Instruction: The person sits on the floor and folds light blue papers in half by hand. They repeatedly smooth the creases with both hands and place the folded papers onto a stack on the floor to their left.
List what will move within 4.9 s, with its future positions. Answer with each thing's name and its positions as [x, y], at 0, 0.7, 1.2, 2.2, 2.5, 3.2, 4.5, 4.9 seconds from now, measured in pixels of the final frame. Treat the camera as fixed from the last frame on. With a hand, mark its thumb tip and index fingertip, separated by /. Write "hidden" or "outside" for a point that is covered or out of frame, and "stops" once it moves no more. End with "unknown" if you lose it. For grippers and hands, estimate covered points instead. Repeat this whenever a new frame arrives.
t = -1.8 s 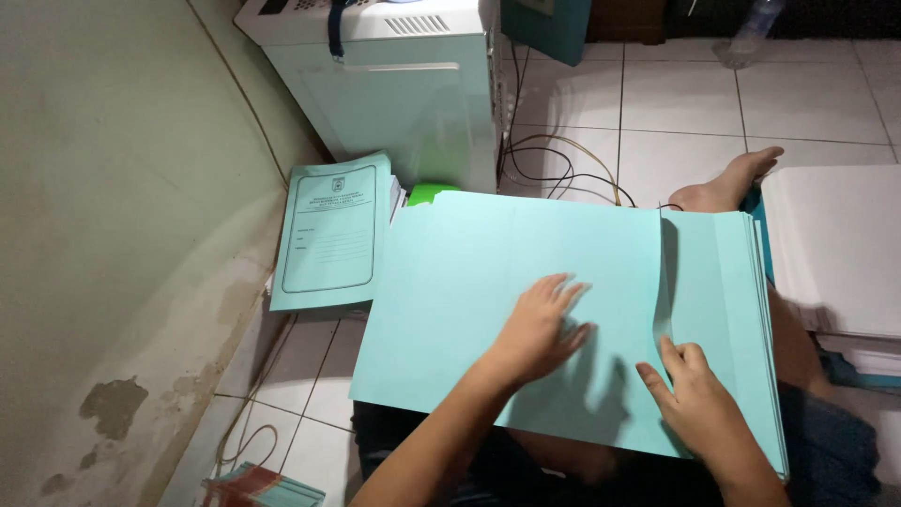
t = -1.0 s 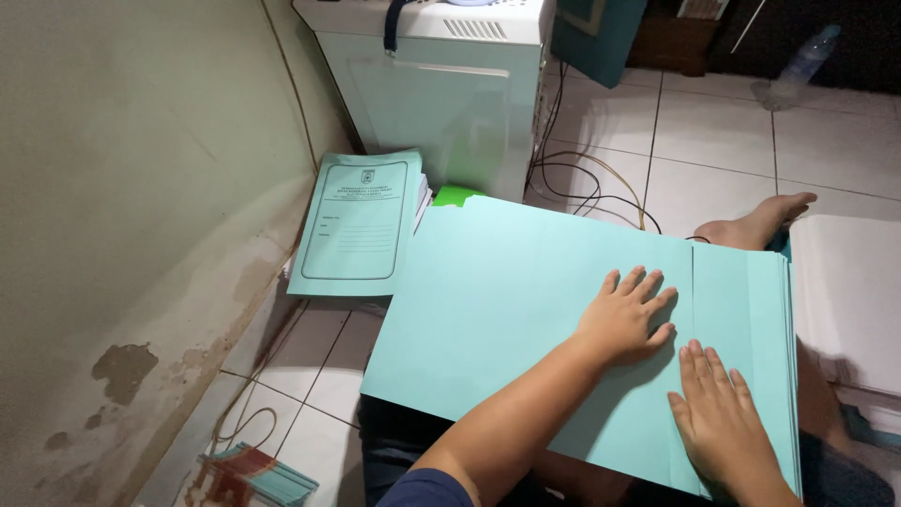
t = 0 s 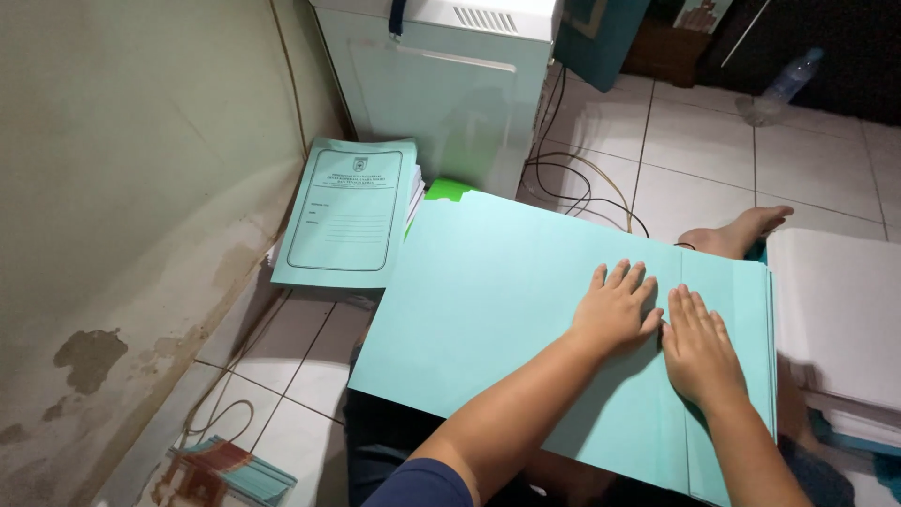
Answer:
light blue paper folder: [524, 332] [526, 330] [528, 331] [526, 332] [528, 333] [527, 330] [619, 335] [547, 330]
left hand: [660, 314]/[653, 278] [648, 309]/[649, 277] [643, 304]/[643, 273] [645, 303]/[643, 275] [649, 311]/[650, 283] [652, 314]/[685, 280] [615, 350]/[628, 361] [519, 310]/[490, 328]
right hand: [668, 329]/[674, 293] [666, 305]/[676, 273] [665, 334]/[677, 299] [659, 290]/[673, 262] [645, 377]/[665, 341] [692, 396]/[688, 380] [759, 383]/[749, 319] [647, 391]/[618, 370]

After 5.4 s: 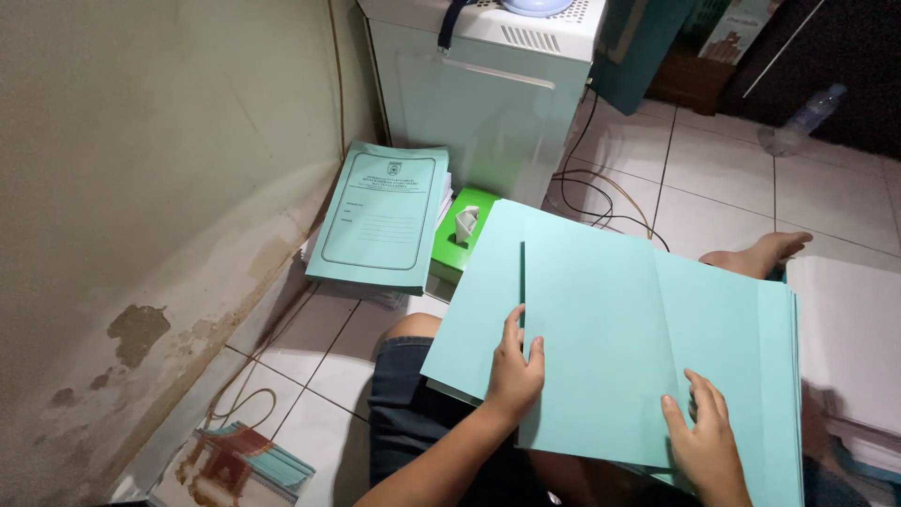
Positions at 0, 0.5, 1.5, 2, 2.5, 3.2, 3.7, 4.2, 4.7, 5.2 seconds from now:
left hand: [537, 340]/[525, 308] [514, 346]/[526, 318] [575, 271]/[555, 240] [569, 267]/[545, 241] [569, 296]/[556, 265] [560, 270]/[532, 240] [561, 266]/[536, 237] [571, 302]/[553, 266] [561, 293]/[541, 256] [566, 318]/[551, 280]
right hand: [668, 398]/[682, 372] [632, 415]/[648, 374] [622, 337]/[648, 303] [613, 261]/[637, 245] [621, 324]/[647, 301] [619, 327]/[643, 302] [619, 325]/[644, 301] [573, 306]/[589, 279] [618, 278]/[642, 254] [616, 351]/[649, 322]

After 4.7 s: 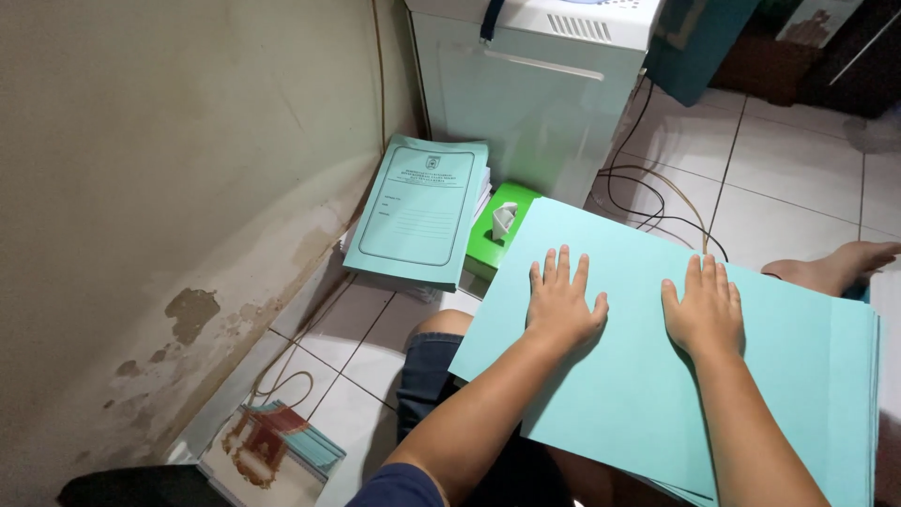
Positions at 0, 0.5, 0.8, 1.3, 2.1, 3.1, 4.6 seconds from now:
light blue paper folder: [622, 352] [623, 357] [620, 355] [619, 346] [619, 345] [689, 345] [417, 196]
left hand: [603, 296]/[584, 257] [608, 323]/[593, 282] [586, 398]/[568, 349] [620, 262]/[567, 229] [616, 397]/[602, 338] [586, 404]/[606, 409] [386, 265]/[359, 238]
right hand: [668, 283]/[697, 259] [662, 361]/[701, 332] [655, 358]/[693, 335] [655, 351]/[693, 327] [676, 338]/[701, 307] [673, 394]/[644, 381] [466, 229]/[478, 209]

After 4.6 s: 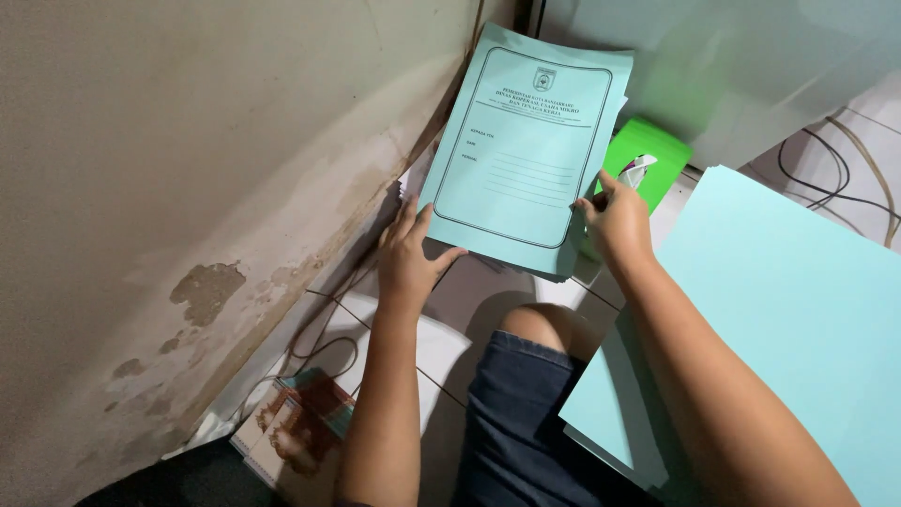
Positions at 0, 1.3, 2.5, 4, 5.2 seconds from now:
light blue paper folder: [788, 331] [761, 396] [770, 405] [763, 395] [748, 383]
left hand: [466, 251]/[429, 205] outside outside outside outside
right hand: [577, 204]/[598, 174] outside outside outside outside

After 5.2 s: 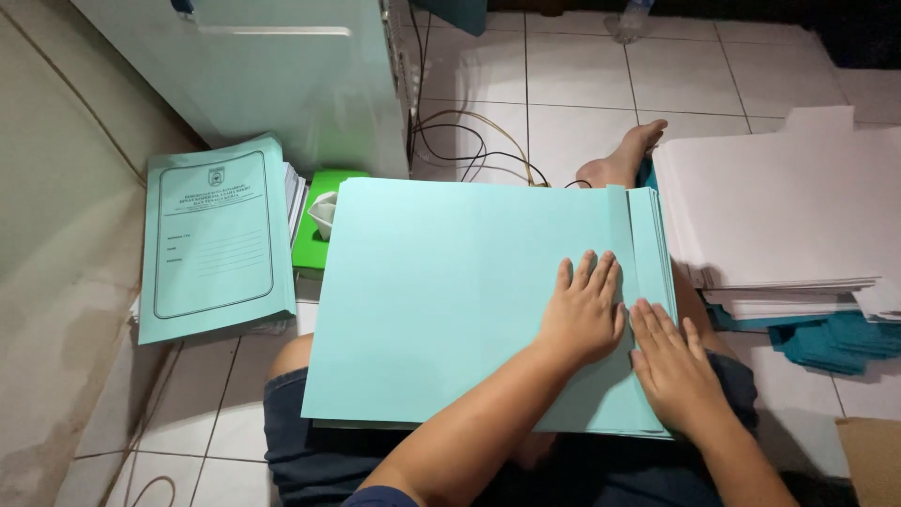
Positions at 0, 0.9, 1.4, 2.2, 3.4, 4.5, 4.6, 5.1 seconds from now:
light blue paper folder: [479, 303] [477, 304] [482, 308] [482, 305] [426, 312] [432, 310] [432, 308] [443, 309]
left hand: [622, 308]/[616, 267] [624, 308]/[615, 262] [623, 308]/[614, 260] [626, 332]/[643, 315] [366, 316]/[362, 310] [458, 273]/[432, 234] [464, 268]/[438, 228] [450, 263]/[433, 226]
right hand: [633, 352]/[630, 309] [640, 362]/[638, 316] [626, 267]/[622, 230] [649, 376]/[658, 373] [482, 462]/[478, 397] [490, 392]/[504, 338] [489, 380]/[504, 324] [463, 223]/[477, 190]

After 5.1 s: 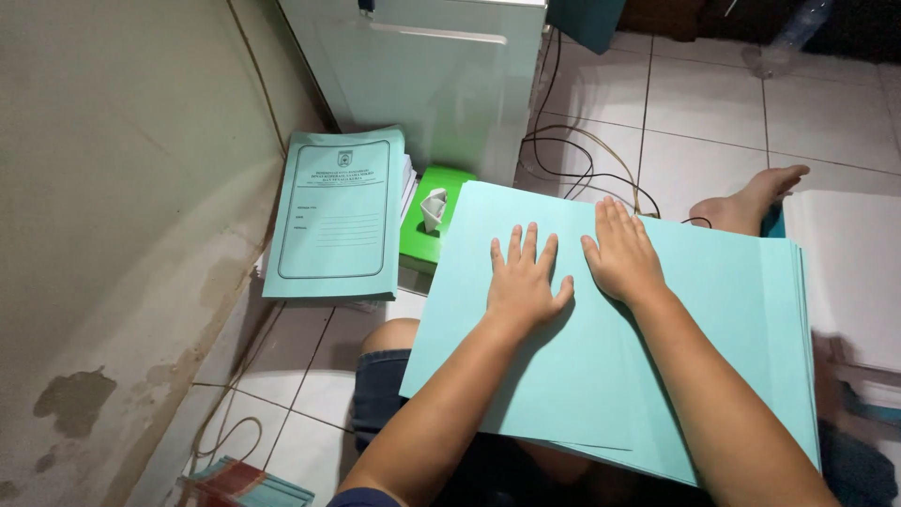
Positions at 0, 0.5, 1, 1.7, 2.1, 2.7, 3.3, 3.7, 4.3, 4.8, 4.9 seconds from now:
left hand: [569, 278]/[554, 238] [566, 335]/[567, 298] [524, 272]/[478, 237] [531, 235]/[501, 204] [532, 288]/[511, 249] [524, 319]/[485, 275] [524, 252]/[499, 216] [515, 248]/[499, 218] [545, 405]/[516, 341] [496, 443]/[513, 396] [483, 412]/[504, 389]
right hand: [582, 240]/[600, 209] [570, 343]/[576, 301] [579, 341]/[596, 296] [566, 244]/[593, 217] [572, 318]/[599, 283] [582, 380]/[613, 332] [547, 271]/[575, 235] [558, 253]/[577, 224] [577, 345]/[601, 307] [649, 337]/[615, 321] [663, 329]/[624, 313]

